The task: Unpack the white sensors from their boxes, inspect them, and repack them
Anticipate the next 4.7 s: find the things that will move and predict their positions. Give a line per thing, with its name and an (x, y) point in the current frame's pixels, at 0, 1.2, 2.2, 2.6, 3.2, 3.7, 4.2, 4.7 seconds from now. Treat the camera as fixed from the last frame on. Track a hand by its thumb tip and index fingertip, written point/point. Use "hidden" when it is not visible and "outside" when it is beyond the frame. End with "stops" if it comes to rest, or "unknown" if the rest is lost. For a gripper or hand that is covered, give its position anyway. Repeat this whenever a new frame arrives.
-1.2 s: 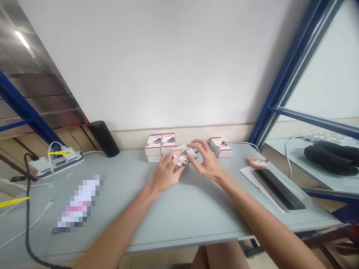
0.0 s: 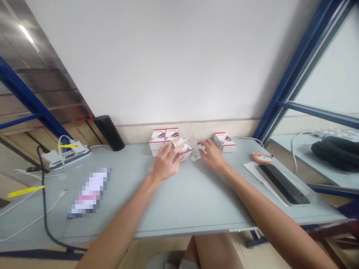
white and red sensor box: (182, 150) (180, 151) (184, 150) (184, 148) (189, 152) (189, 141) (200, 145) (199, 144)
white motion sensor: hidden hidden hidden hidden hidden (220, 134) (221, 134) (190, 145)
clear plastic bag: hidden hidden hidden hidden hidden (216, 135) (218, 133) (193, 143)
left hand: (180, 155)/(183, 148) (181, 155)/(182, 151) (182, 157)/(188, 147) (184, 157)/(179, 141) (186, 160)/(187, 145) (185, 151)/(185, 142) (194, 147)/(198, 138) (187, 148)/(191, 147)
right hand: (201, 150)/(197, 147) (203, 151)/(204, 152) (195, 146)/(192, 146) (195, 146)/(192, 145) (198, 146)/(197, 148) (236, 128)/(234, 130) (243, 131)/(241, 132) (201, 139)/(201, 139)

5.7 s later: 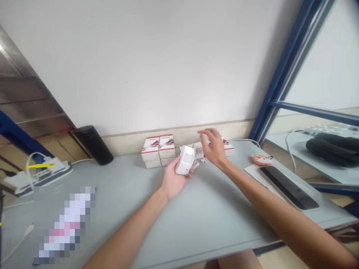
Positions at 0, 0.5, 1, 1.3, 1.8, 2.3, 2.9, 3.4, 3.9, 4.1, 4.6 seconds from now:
white motion sensor: (185, 161) (191, 162) (197, 170) (195, 170) (192, 167) (185, 162) (179, 159) (184, 162) (191, 167) (190, 165) (199, 168)
clear plastic bag: hidden hidden hidden hidden hidden hidden (205, 148) (206, 147) (209, 150) (208, 146) (197, 152)
left hand: (181, 157)/(190, 157) (185, 158)/(196, 161) (192, 164)/(203, 172) (190, 165)/(201, 169) (187, 164)/(197, 166) (178, 160)/(189, 161) (174, 156)/(183, 156) (178, 158)/(189, 161) (186, 162)/(192, 157) (185, 161)/(192, 158) (195, 167)/(194, 161)
right hand: (201, 136)/(197, 134) (200, 144)/(195, 152) (240, 121)/(235, 128) (234, 125)/(232, 128) (217, 136)/(219, 142) (200, 144)/(196, 142) (218, 133)/(219, 139) (216, 137)/(216, 142) (215, 137)/(213, 142) (218, 133)/(208, 138) (200, 157)/(197, 156)

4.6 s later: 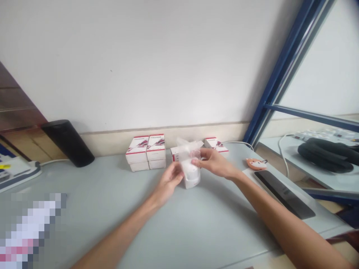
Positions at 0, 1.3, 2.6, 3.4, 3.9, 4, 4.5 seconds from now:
white motion sensor: (191, 173) (188, 170) (180, 155) (183, 165) (183, 154) (181, 154) (175, 174)
clear plastic bag: (189, 155) (189, 166) (183, 155) (183, 165) (183, 154) (181, 154) (175, 168)
left hand: (186, 171)/(185, 165) (193, 182)/(188, 172) (181, 167)/(165, 145) (172, 157)/(179, 155) (178, 158)/(178, 163) (170, 153)/(175, 162) (166, 152)/(177, 156)
right hand: (192, 160)/(189, 159) (192, 192)/(185, 184) (196, 151)/(199, 148) (194, 153)/(192, 149) (198, 150)/(199, 146) (196, 152)/(196, 148) (178, 192)/(172, 157)

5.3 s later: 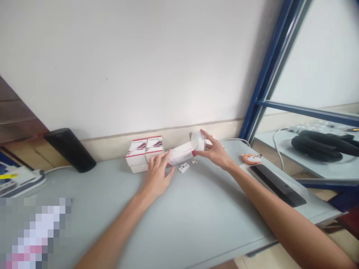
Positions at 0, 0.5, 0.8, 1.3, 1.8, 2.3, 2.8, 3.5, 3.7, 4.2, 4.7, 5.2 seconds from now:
white and red sensor box: (181, 155) (169, 164) (167, 168) (165, 171) (168, 170) (170, 171) (171, 167) (175, 168) (171, 163) (171, 164) (174, 171) (176, 172)
white motion sensor: (198, 142) (183, 145) (179, 150) (169, 154) hidden hidden hidden hidden hidden hidden hidden hidden
clear plastic bag: (198, 140) (183, 140) (179, 144) (169, 150) (169, 158) hidden hidden hidden hidden hidden hidden hidden
white mounting bracket: (183, 167) (183, 167) (183, 167) (186, 169) (187, 170) (181, 158) (177, 166) hidden hidden hidden hidden hidden
small white mount joint: (194, 161) hidden hidden hidden hidden hidden hidden (195, 158) (190, 149) hidden hidden hidden
left hand: (174, 167)/(173, 151) (177, 170)/(174, 155) (173, 174)/(174, 159) (172, 169)/(158, 146) (165, 164)/(160, 162) (184, 175)/(173, 164) (177, 173)/(176, 168) (174, 169)/(173, 158) (175, 170)/(178, 161) (176, 172)/(180, 164) (175, 167)/(171, 155) (176, 167)/(174, 161)
right hand: (196, 152)/(201, 129) (187, 162)/(185, 144) (184, 166)/(180, 150) (178, 172)/(177, 162) (186, 173)/(186, 170) (185, 162)/(188, 156) (181, 170)/(176, 165) (195, 158)/(193, 157) (193, 151)/(191, 145) (187, 157)/(181, 158) (185, 159)/(183, 156) (185, 160)/(186, 153)

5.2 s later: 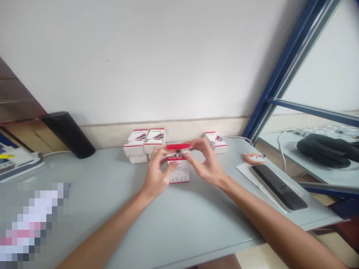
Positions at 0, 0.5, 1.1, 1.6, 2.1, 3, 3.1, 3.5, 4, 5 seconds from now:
white and red sensor box: (178, 166) (177, 167) (190, 140) (152, 142) (131, 132) (136, 133) stops
white and red sensor box: (216, 142) (216, 142) (216, 142) (216, 142) (216, 142) (168, 153) (174, 155) (184, 160) (181, 167) (174, 161)
left hand: (178, 160)/(176, 154) (176, 163)/(176, 154) (160, 150)/(161, 141) (123, 141)/(128, 136) (126, 140)/(131, 136) (176, 157)/(164, 141) (178, 163)/(167, 142) (177, 171)/(182, 156) (180, 172)/(189, 163) (174, 166)/(169, 149)
right hand: (188, 154)/(190, 146) (187, 157)/(188, 158) (192, 152)/(195, 138) (165, 153)/(153, 144) (130, 140)/(123, 131) (178, 153)/(174, 142) (179, 151)/(177, 140) (192, 136)/(186, 147) (190, 141)/(186, 141) (193, 146)/(182, 142)

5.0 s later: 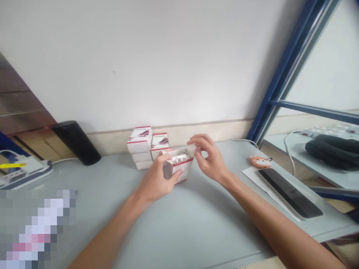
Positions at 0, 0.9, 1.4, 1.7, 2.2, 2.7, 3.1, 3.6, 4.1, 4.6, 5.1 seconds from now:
white and red sensor box: (178, 167) (175, 161) (173, 162) (172, 160) (173, 160) (176, 166) (180, 159) (184, 156) (175, 170) (173, 175) (173, 175)
white motion sensor: hidden hidden hidden hidden hidden hidden hidden (205, 141) (208, 145) (175, 153) (171, 153)
clear plastic bag: hidden hidden hidden hidden hidden hidden hidden (207, 139) (209, 144) (181, 150) hidden
white mounting bracket: (179, 158) (194, 158) stops
small white mount joint: hidden hidden hidden hidden (199, 148) (200, 151) (201, 154) (202, 159) stops
left hand: (178, 172)/(173, 155) (175, 170)/(178, 162) (174, 167)/(179, 163) (170, 165)/(173, 159) (171, 165)/(175, 161) (179, 172)/(185, 165) (177, 169)/(183, 151) (173, 169)/(182, 156) (173, 166)/(178, 158) (176, 155)/(167, 145) (169, 150)/(171, 145)
right hand: (196, 151)/(186, 147) (199, 154)/(196, 153) (188, 166)/(180, 164) (190, 154)/(185, 155) (198, 149)/(195, 149) (182, 157)/(182, 157) (193, 150)/(192, 150) (212, 133)/(211, 135) (217, 136)/(216, 139) (193, 145)/(193, 148) (225, 129)/(230, 130)

